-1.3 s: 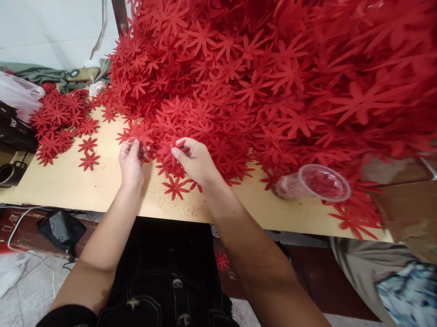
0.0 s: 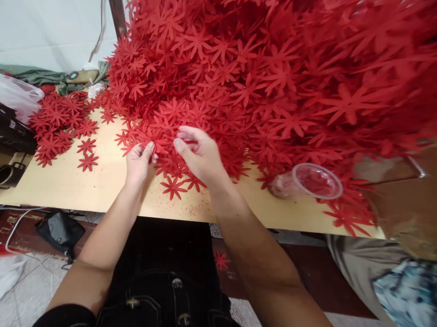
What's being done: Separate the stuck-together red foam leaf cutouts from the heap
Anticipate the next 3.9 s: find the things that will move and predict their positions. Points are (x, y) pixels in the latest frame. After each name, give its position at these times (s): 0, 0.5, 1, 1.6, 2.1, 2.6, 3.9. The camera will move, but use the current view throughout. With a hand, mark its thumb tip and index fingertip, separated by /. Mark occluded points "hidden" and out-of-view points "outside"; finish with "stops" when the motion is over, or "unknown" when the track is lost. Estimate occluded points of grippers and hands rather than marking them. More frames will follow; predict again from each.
stack of red foam leaf cutouts: (152, 150) (172, 137) (171, 144) (165, 150) (152, 147) (165, 156) (76, 153)
left hand: (157, 139)/(153, 152) (152, 141)/(153, 152) (159, 150)/(164, 141) (165, 147)/(162, 147) (158, 144)/(150, 143) (160, 146)/(158, 160) (84, 155)/(84, 150)
right hand: (174, 141)/(178, 130) (184, 136)/(188, 139) (179, 147)/(185, 139) (164, 144)/(171, 156) (188, 130)/(196, 118) (160, 151)/(163, 151) (167, 168)/(162, 158)

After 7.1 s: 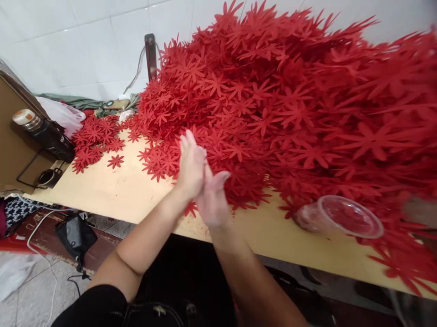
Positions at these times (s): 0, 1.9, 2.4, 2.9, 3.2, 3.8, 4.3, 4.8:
clear plastic cup: (338, 219) hidden (330, 216) (318, 214) (334, 208) (360, 217) (338, 214) (326, 223)
stack of red foam leaf cutouts: hidden hidden hidden hidden hidden (425, 241) (379, 248) (386, 250)
left hand: (199, 147)/(194, 130) (201, 163)/(194, 163) (205, 166)/(198, 167) (209, 166)/(202, 166) (275, 181)/(268, 170) (388, 234)/(359, 204) (313, 229)/(307, 231) (329, 225)/(340, 212)

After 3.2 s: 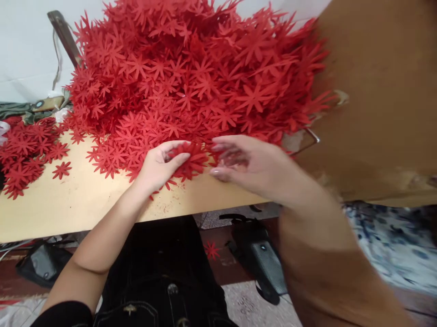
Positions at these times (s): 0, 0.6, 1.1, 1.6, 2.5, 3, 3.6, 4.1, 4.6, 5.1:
clear plastic cup: (231, 162) (248, 162) (244, 163) (241, 172) (242, 177) (240, 175) (238, 171) stops
stack of red foam leaf cutouts: hidden (278, 166) (263, 180) (267, 179) (274, 178) (245, 176) (167, 153) (117, 146) (117, 149) (116, 152)
left hand: (193, 153)/(190, 144) (261, 169)/(248, 153) (233, 180)/(231, 183) (241, 173)/(246, 161) (247, 171)/(246, 184) unknown
right hand: (210, 165)/(213, 144) (265, 162)/(273, 160) (260, 180)/(265, 173) unknown

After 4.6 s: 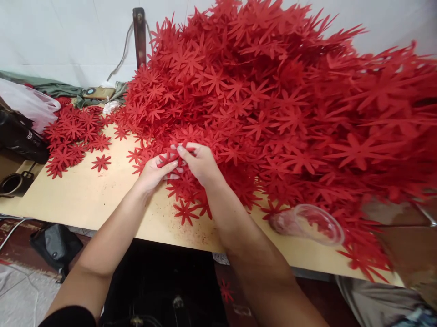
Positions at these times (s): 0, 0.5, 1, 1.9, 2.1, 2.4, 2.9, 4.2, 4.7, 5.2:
stack of red foam leaf cutouts: (171, 157) (166, 159) (176, 152) (176, 157) (178, 154) (179, 157) (180, 154) (179, 156) (166, 156) (176, 150)
left hand: (181, 162)/(179, 156) (174, 150)/(170, 164) (175, 150)/(171, 158) (175, 153)/(172, 153) (178, 153)/(177, 152) (185, 162)/(183, 155) (183, 156)/(180, 156) (186, 160)/(175, 159) (171, 149)/(163, 154) unknown
right hand: (174, 148)/(177, 154) (182, 138)/(186, 147) (180, 151)/(182, 149) (180, 146)/(185, 164) (181, 145)/(179, 160) (181, 148)/(181, 153) (182, 144)/(189, 162) (182, 148)/(179, 149) (195, 141)/(202, 146) (182, 148)/(187, 158)

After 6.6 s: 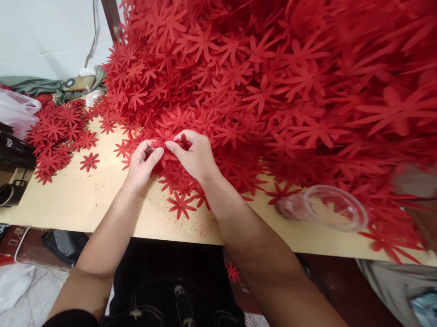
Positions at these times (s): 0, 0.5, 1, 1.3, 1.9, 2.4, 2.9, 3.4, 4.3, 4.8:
stack of red foam leaf cutouts: (163, 147) (159, 144) (160, 143) (161, 141) (170, 138) (164, 147) (171, 134) (165, 146) (181, 134) (164, 137)
left hand: (165, 148)/(161, 147) (161, 142)/(151, 152) (163, 147)/(156, 145) (160, 145)/(154, 142) (130, 136)/(127, 131) (167, 149)/(163, 148) (149, 138)/(147, 140) (166, 146)/(161, 150) (121, 134)/(115, 126) (154, 141)/(153, 137)
right hand: (166, 143)/(173, 148) (161, 138)/(169, 143) (161, 145)/(167, 146) (171, 136)/(174, 137) (171, 132)/(184, 143) (163, 141)/(178, 144) (180, 123)/(192, 135) (169, 131)/(179, 141) (172, 131)/(177, 127) (168, 131)/(180, 151)

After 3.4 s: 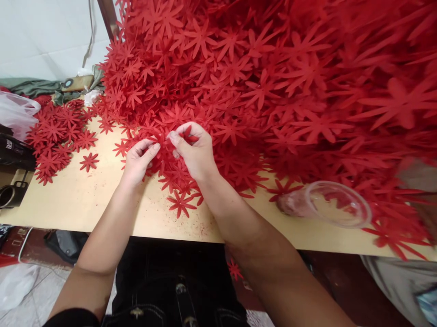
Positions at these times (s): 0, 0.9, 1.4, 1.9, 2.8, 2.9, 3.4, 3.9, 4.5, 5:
stack of red foam leaf cutouts: (163, 145) (179, 133) (162, 136) (154, 140) (142, 137) (136, 139) (146, 137) (137, 135) (136, 130) (135, 133)
left hand: (164, 145)/(159, 149) (119, 134)/(113, 126) (152, 140)/(151, 136) (151, 138)/(149, 145) (138, 137)/(133, 141) (135, 137)/(132, 139) (139, 137)/(139, 141) (132, 134)/(132, 140) (137, 138)/(135, 137) (132, 132)/(135, 145)
right hand: (167, 130)/(177, 139) (170, 130)/(175, 126) (166, 130)/(178, 149) (158, 140)/(164, 146) (160, 136)/(159, 135) (157, 138)/(159, 131) (145, 130)/(152, 133) (137, 118)/(144, 128) (125, 110)/(141, 126) (125, 141)/(130, 138)

